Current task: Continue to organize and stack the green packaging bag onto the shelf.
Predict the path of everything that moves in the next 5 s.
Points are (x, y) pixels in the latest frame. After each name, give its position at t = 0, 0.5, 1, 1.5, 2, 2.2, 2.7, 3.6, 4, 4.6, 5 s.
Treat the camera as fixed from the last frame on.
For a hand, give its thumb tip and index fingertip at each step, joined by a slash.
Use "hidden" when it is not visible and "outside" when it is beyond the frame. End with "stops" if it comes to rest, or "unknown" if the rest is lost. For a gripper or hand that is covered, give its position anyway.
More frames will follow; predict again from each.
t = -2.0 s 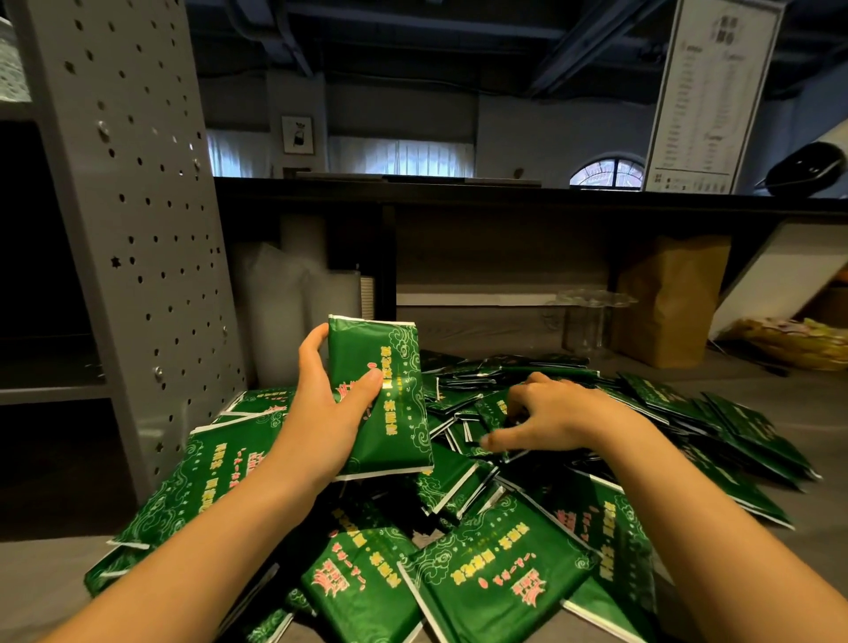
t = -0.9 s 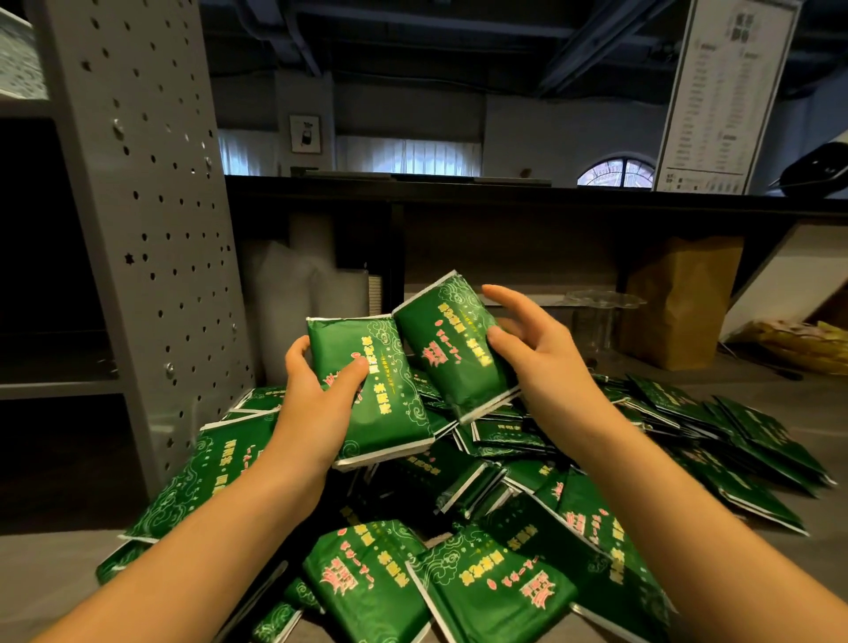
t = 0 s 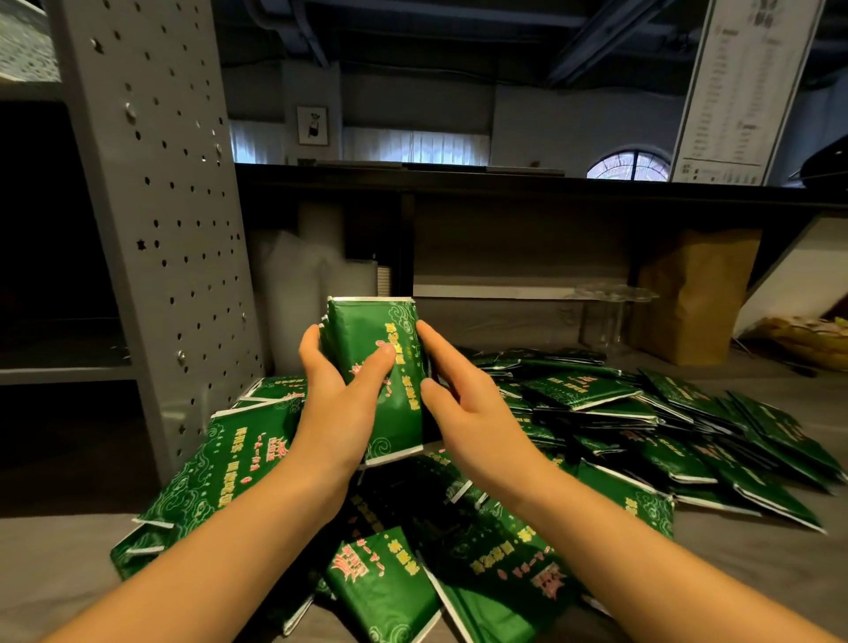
stack of green packets: (375, 381) (398, 379) (397, 382) (370, 367) (343, 372) (371, 378) (359, 351) (351, 352) (335, 343) (364, 368) (379, 378)
green packet: (379, 378) (400, 379) (400, 383) (372, 367) hidden hidden hidden hidden hidden hidden hidden
green packet: (506, 567) (506, 567) (534, 570) (512, 372) (397, 366) (377, 376) (359, 351) (352, 352) (337, 343) (364, 365) hidden
green packet: hidden hidden hidden (439, 464) (439, 464) (439, 464) (439, 464) (429, 426) (469, 395) (438, 336) (391, 376)
left hand: (389, 342)/(337, 310) (396, 344)/(356, 311) (396, 351)/(353, 314) (365, 336)/(329, 304) (351, 319)/(321, 300) (389, 341)/(334, 301) (360, 320)/(305, 283) (349, 318)/(300, 289) (329, 311)/(289, 298) (363, 322)/(325, 306) (404, 339)/(335, 292)
right hand: (418, 372)/(407, 315) (476, 452)/(460, 450) (525, 561)/(462, 489) (509, 351)/(487, 334) (397, 341)/(391, 314) (389, 348)/(377, 311) (443, 399)/(461, 414) (443, 422)/(434, 415) (480, 367)/(469, 369) (468, 339)/(460, 285) (420, 376)/(417, 314)

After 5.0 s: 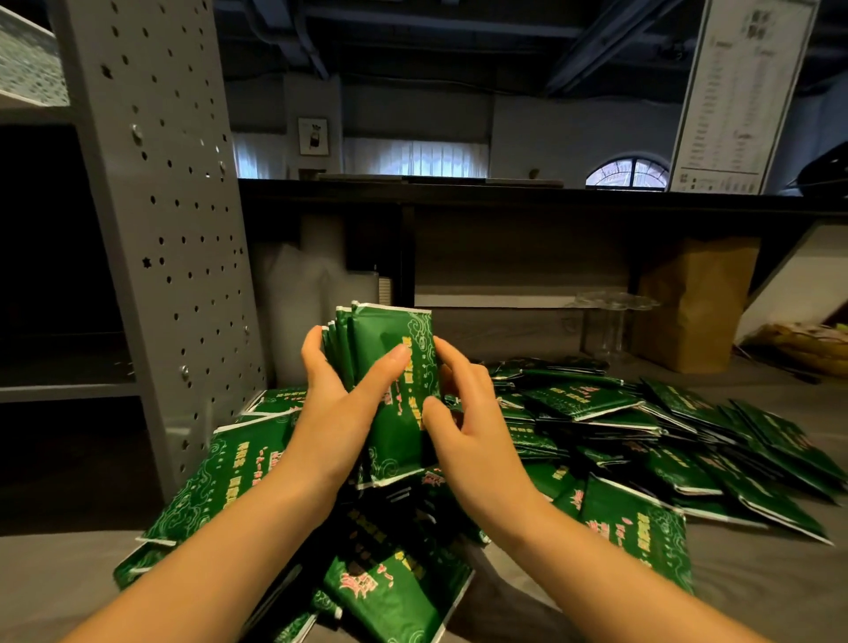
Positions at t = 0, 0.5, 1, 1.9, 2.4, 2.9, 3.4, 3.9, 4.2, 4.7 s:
stack of green packets: (382, 392) (391, 393) (413, 404) (376, 394) (404, 407) (418, 413) (421, 414) (420, 411) (414, 405) (410, 402)
green packet: (394, 392) (398, 393) (421, 404) (381, 394) hidden hidden hidden hidden hidden hidden
green packet: (582, 399) (560, 403) (545, 406) (465, 374) (416, 408) (429, 413) (434, 415) (432, 412) (425, 407) (423, 404)
left hand: (407, 354)/(338, 307) (389, 353)/(328, 314) (410, 365)/(367, 327) (381, 351)/(360, 335) (431, 368)/(365, 326) (428, 380)/(371, 333) (430, 385)/(375, 333) (425, 381)/(373, 332) (421, 375)/(366, 329) (416, 372)/(362, 329)
right hand: (423, 389)/(419, 328) (512, 381)/(521, 354) (553, 422)/(550, 402) (474, 351)/(460, 308) (433, 380)/(426, 320) (521, 350)/(521, 338) (509, 436)/(524, 395) (488, 455)/(505, 378) (475, 446)/(479, 390) (472, 462)/(476, 408)

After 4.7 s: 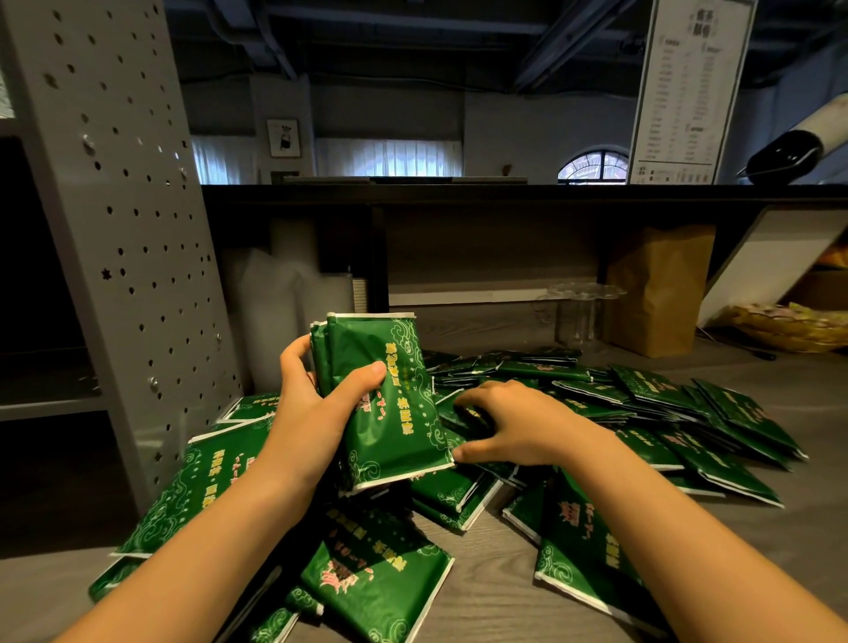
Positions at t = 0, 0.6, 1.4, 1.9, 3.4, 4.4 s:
stack of green packets: (383, 399) (364, 385) (356, 384) (360, 392) (450, 470) (516, 564)
green packet: (388, 399) (369, 385) (360, 384) (365, 388) hidden hidden
pair of green packets: (464, 412) (447, 423) (448, 355) (482, 322) (447, 464) hidden
left hand: (385, 370)/(333, 331) (358, 350)/(309, 327) (351, 349)/(319, 336) (357, 351)/(327, 341) (445, 442)/(452, 398) (579, 597)/(454, 432)
right hand: (449, 454)/(452, 402) (431, 454)/(430, 397) (472, 327)/(486, 284) (476, 320)/(479, 285) (453, 442)/(497, 310) (485, 571)/(513, 414)

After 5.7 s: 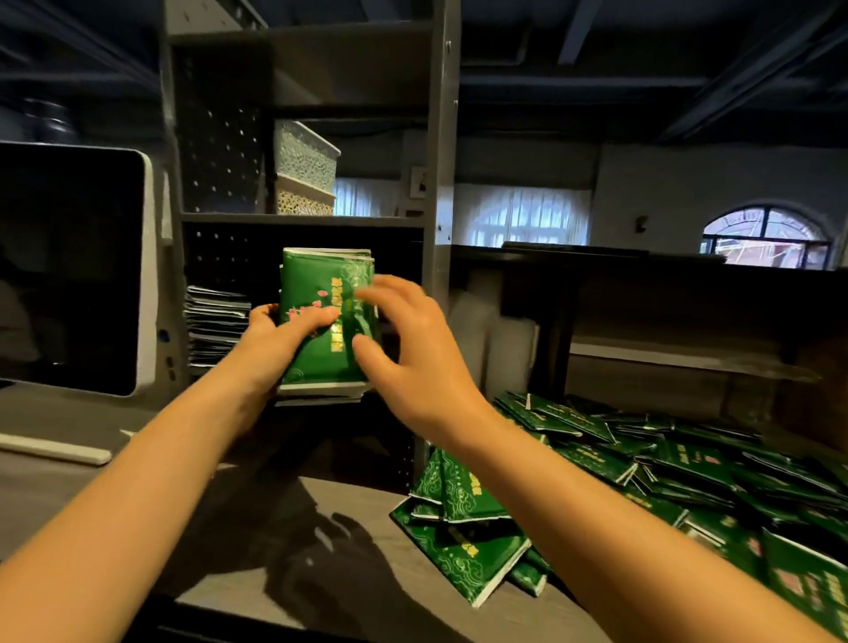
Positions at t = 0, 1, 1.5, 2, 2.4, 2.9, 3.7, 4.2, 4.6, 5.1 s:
stack of green packets: (326, 322) (287, 337) (275, 337) (290, 334) (290, 334) hidden hidden hidden hidden hidden
second stack of green packets: hidden hidden hidden hidden hidden hidden hidden (666, 461) (623, 433) (619, 415)
left hand: (339, 308)/(318, 310) (288, 377)/(259, 340) (300, 383)/(243, 343) (338, 374)/(312, 327) (533, 440)/(510, 386) (695, 500)/(675, 459) (671, 487)/(651, 442) (604, 469)/(623, 435) (605, 427)/(594, 401) (654, 416)/(632, 406)
right hand: (349, 342)/(354, 288) (302, 370)/(308, 296) (300, 358)/(297, 295) (366, 351)/(361, 315) (560, 432)/(550, 415) (746, 480)/(742, 464) (699, 459)/(697, 445) (690, 490)/(667, 455) (639, 452)/(633, 455) (626, 456)/(611, 425)

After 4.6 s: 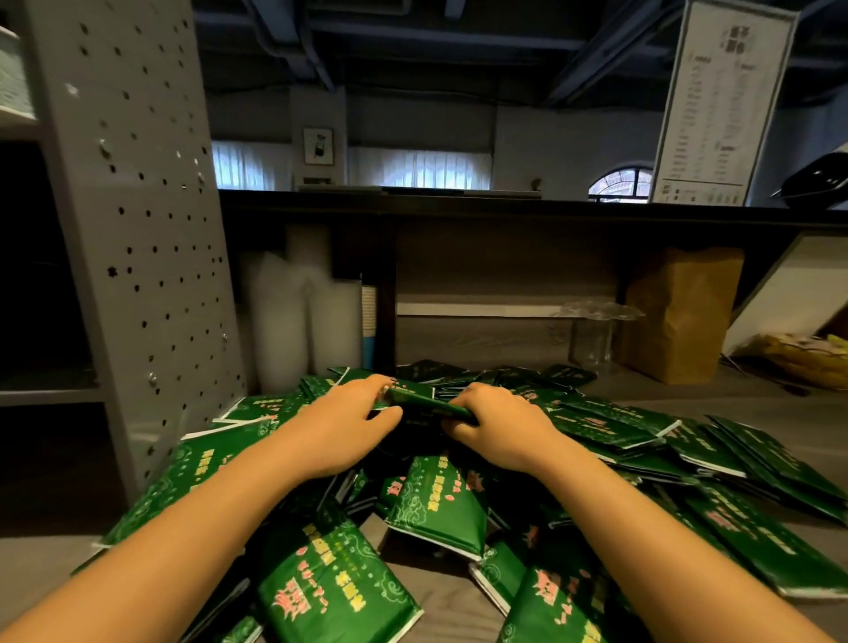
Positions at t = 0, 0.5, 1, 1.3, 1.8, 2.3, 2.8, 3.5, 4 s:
second stack of green packets: (427, 403) (387, 388) (349, 402) (345, 395) (360, 410) (374, 439) (394, 423) (386, 423) (380, 421)
small bunch of green packets: hidden hidden (434, 502) (439, 515) (471, 423) (410, 412) (396, 417) (388, 414) (381, 413)
green packet: hidden hidden hidden (488, 409) hidden hidden hidden (495, 407) (534, 435)
left hand: (399, 401)/(396, 370) (417, 386)/(409, 374) (339, 366)/(332, 350) (340, 360)/(338, 343) (354, 377)/(355, 361) (377, 378)/(381, 371) (393, 402)/(390, 351) (382, 396)/(372, 373) (374, 394)/(368, 370)
right hand: (444, 423)/(442, 425) (392, 439)/(381, 402) (424, 429)/(402, 407) (397, 472)/(399, 466) (457, 393)/(477, 386) (425, 403)/(433, 325) (476, 391)/(475, 348) (506, 424)/(516, 422) (525, 425)/(516, 375)

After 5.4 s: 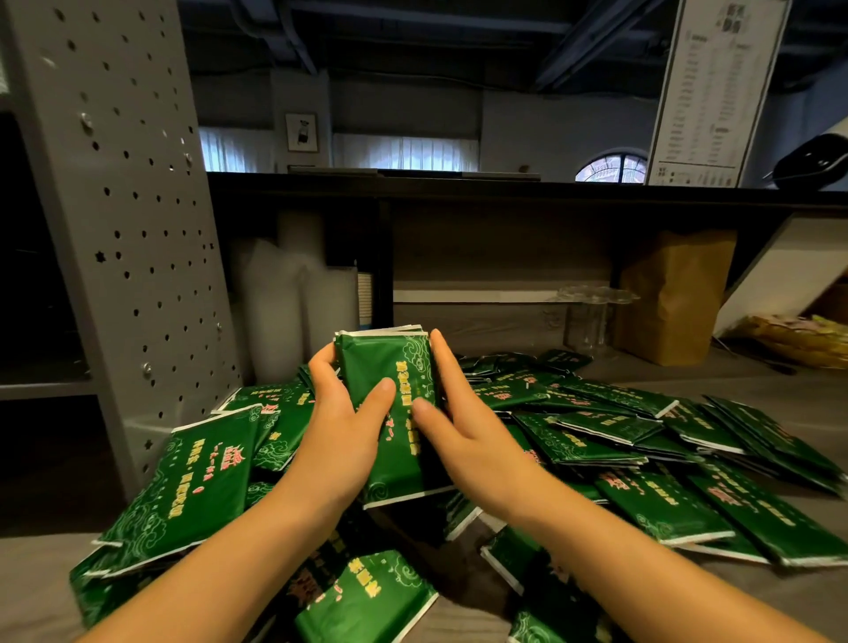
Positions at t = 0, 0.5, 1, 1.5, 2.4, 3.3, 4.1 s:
second stack of green packets: (392, 416) (370, 407) (369, 409) (357, 392) (401, 420) (390, 423) (389, 421)
green packet: (394, 418) (370, 408) (369, 411) (357, 395) hidden hidden hidden
green packet: hidden (467, 443) (462, 455) (486, 370) (401, 421) (389, 425) (389, 422)
green packet: hidden hidden hidden hidden hidden (507, 439) (475, 363)
left hand: (385, 373)/(355, 334) (359, 365)/(330, 332) (358, 368)/(333, 337) (345, 357)/(326, 324) (391, 382)/(361, 330) (384, 383)/(354, 340) (377, 381)/(350, 346)
right hand: (415, 394)/(429, 323) (481, 409)/(475, 383) (464, 445)/(441, 406) (484, 348)/(492, 339) (455, 363)/(449, 328) (490, 431)/(482, 416) (500, 357)/(490, 296)

